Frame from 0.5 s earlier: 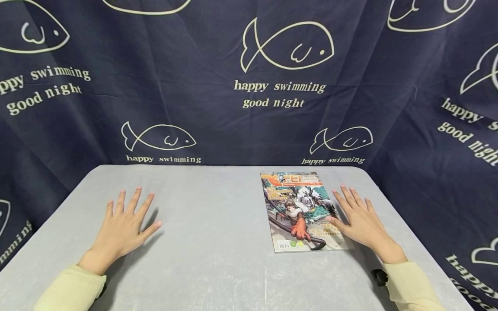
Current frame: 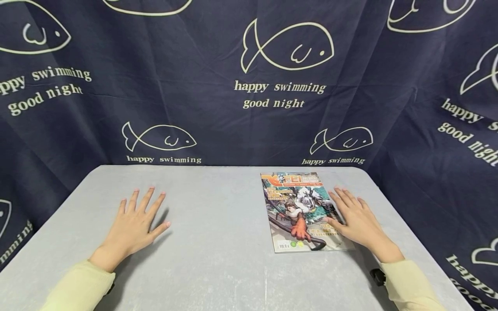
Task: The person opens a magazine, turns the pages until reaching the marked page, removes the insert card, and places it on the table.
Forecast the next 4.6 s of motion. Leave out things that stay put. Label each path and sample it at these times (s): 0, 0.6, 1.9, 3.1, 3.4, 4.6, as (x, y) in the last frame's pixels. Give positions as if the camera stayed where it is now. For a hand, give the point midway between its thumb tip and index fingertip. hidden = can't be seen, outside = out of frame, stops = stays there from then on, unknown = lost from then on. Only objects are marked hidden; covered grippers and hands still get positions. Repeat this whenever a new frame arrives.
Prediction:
left hand: (171, 210) (186, 213) (224, 226) (256, 234) (262, 235) (284, 242)
right hand: (332, 205) (329, 210) (327, 224) (334, 237) stops

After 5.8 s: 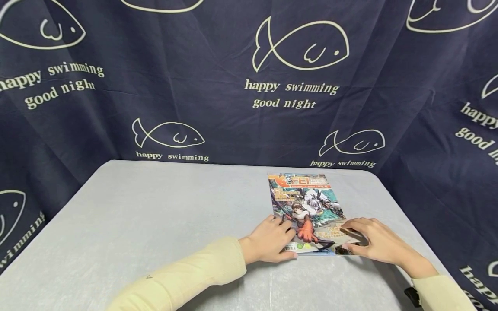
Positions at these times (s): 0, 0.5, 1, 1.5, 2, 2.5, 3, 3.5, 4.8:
left hand: (299, 246) (298, 245) (298, 245) (298, 245) (301, 245) (301, 242) (302, 238) (303, 233) (304, 232)
right hand: (348, 239) (349, 237) (351, 239) (351, 236) (353, 233) (357, 224) (358, 223) (349, 232) (344, 242)

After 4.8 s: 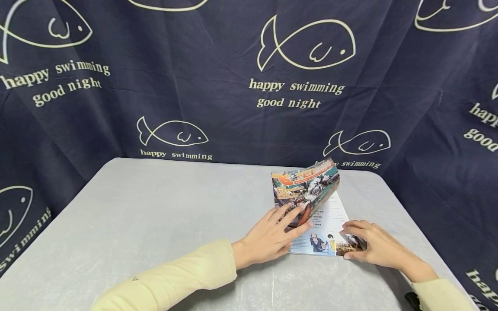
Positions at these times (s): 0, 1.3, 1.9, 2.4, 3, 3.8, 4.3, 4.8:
illustrated magazine: (311, 210) (310, 211) (308, 211) (303, 210) (294, 208) (279, 211) stops
left hand: (306, 235) (293, 236) (292, 237) (292, 237) (288, 236) (281, 243) (284, 245) (293, 245)
right hand: (347, 246) (349, 250) (351, 249) (350, 251) (351, 249) (354, 245) (356, 241) (356, 236)

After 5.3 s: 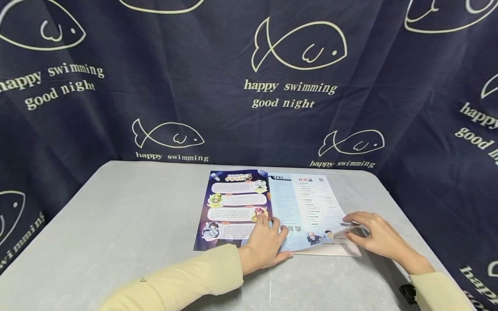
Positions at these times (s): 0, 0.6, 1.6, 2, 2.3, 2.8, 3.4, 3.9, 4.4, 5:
left hand: (292, 242) (292, 239) (289, 234) (290, 231) (291, 227) (293, 227) (292, 231) (290, 231) (289, 235) (291, 238)
right hand: (351, 229) (353, 226) (349, 226) (345, 234) (344, 238) (342, 243) stops

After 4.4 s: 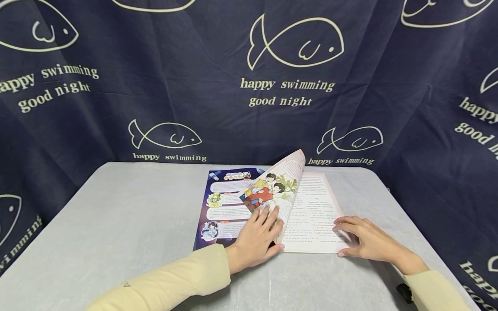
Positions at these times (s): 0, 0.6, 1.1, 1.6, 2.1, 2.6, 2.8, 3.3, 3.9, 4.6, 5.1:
right hand: (342, 243) (342, 243) (343, 244) (343, 243) (343, 242) (346, 238) (347, 238) (347, 235) (347, 229) (349, 225) (350, 216)

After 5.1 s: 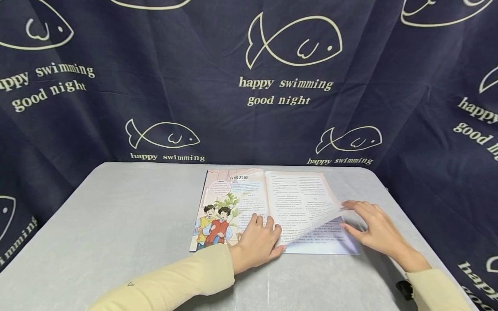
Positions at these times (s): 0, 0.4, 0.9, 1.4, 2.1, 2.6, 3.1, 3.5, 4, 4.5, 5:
left hand: (285, 237) (284, 235) (284, 229) (284, 225) (289, 234) (286, 234) (285, 236) stops
right hand: (349, 217) (350, 214) (343, 224) (340, 233) (338, 240) (338, 241) (338, 242) stops

